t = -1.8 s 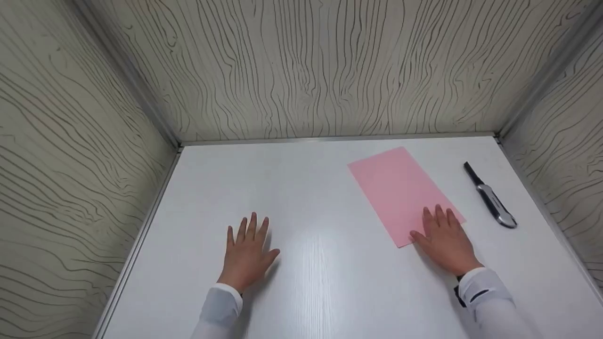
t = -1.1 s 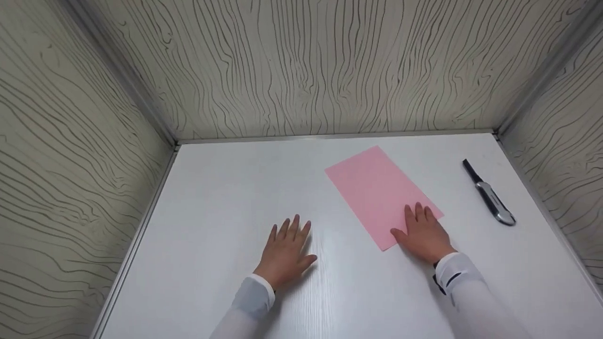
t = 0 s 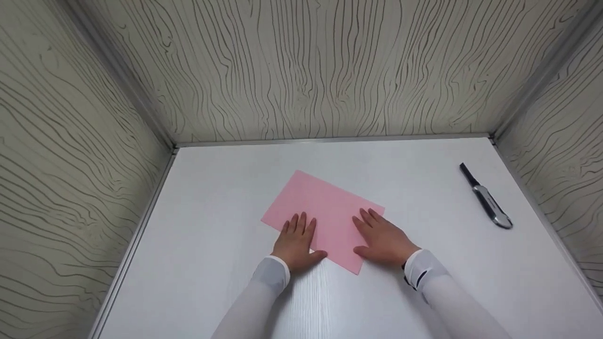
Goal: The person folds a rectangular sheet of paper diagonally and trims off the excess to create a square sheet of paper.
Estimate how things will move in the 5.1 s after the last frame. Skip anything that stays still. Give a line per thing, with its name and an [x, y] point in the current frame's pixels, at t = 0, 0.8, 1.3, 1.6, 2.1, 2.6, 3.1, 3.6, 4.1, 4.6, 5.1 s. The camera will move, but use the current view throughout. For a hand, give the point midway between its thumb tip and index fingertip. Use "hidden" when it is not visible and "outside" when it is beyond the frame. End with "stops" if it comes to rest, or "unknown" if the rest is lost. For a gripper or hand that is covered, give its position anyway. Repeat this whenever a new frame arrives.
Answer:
right hand: [362, 241] [359, 253] [364, 242] [376, 234] [383, 232] [382, 230] stops

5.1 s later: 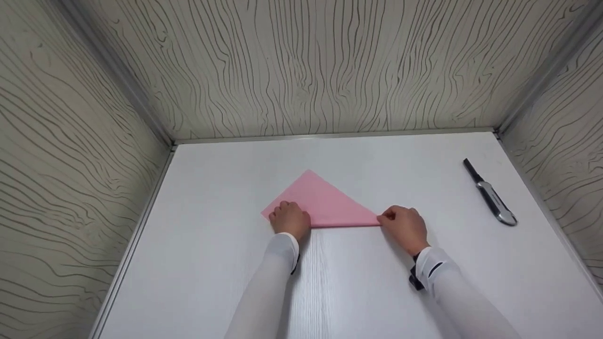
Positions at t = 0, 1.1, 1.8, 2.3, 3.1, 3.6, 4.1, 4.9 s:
left hand: [308, 221] [307, 221] [307, 220] [308, 220] [307, 220] [308, 220] [308, 220] [321, 219]

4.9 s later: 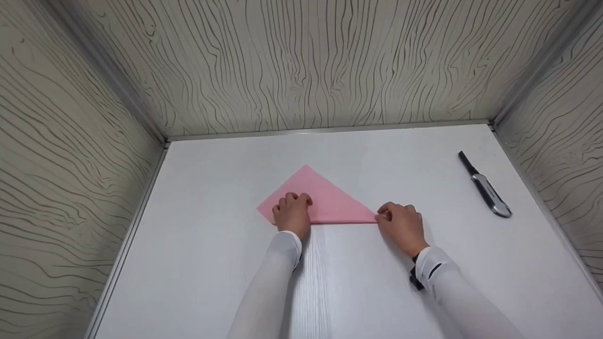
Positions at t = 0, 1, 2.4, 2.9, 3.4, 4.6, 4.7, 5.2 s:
right hand: [385, 223] [385, 223] [385, 226] [385, 225] [387, 226] [387, 224] [387, 223] [344, 236]

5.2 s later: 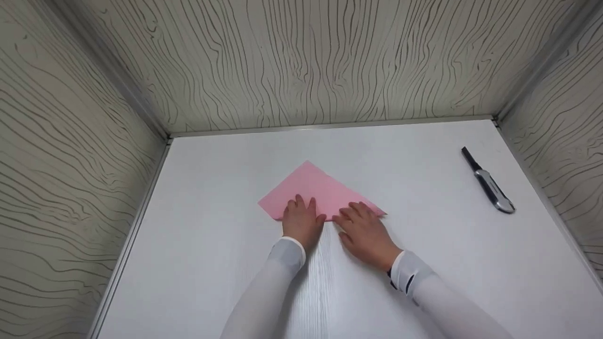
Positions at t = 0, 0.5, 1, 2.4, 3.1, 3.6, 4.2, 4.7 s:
left hand: [326, 215] [325, 215] [337, 236] [321, 237] [334, 240] stops

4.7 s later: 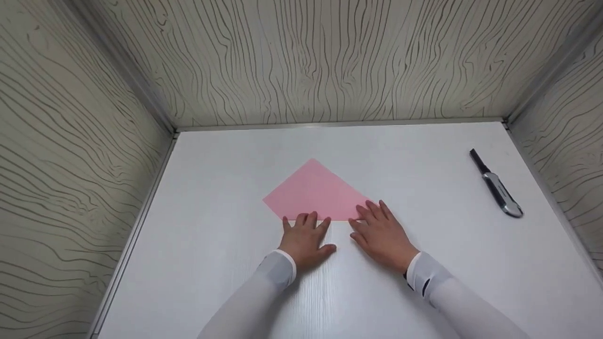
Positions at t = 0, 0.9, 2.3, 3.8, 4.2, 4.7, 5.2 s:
pink sheet of paper: [319, 195] [320, 195] [320, 194] [320, 194] [320, 194] [332, 198] [333, 198]
right hand: [359, 235] [375, 234] [387, 236] [401, 230] [399, 223] [353, 243] [369, 246]

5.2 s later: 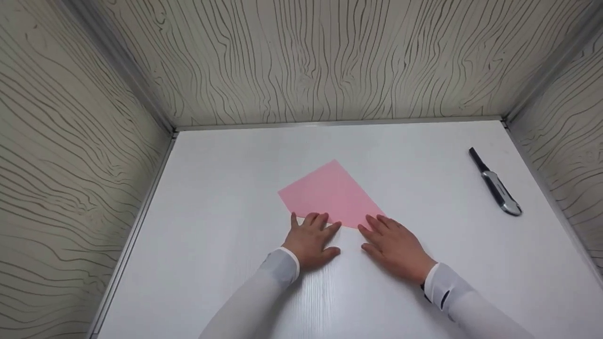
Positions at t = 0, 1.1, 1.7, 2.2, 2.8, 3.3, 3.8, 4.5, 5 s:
pink sheet of paper: [333, 197] [337, 198] [346, 202] [348, 203] [345, 202] [347, 200] [348, 187] [347, 170] [346, 170]
left hand: [347, 244] [345, 240] [346, 240] [345, 239] [346, 240] [345, 240] [321, 205] [309, 177] [306, 174]
right hand: [369, 245] [406, 238] [390, 197] [389, 196] [377, 200] [378, 197] [381, 189] [383, 178] [385, 177]

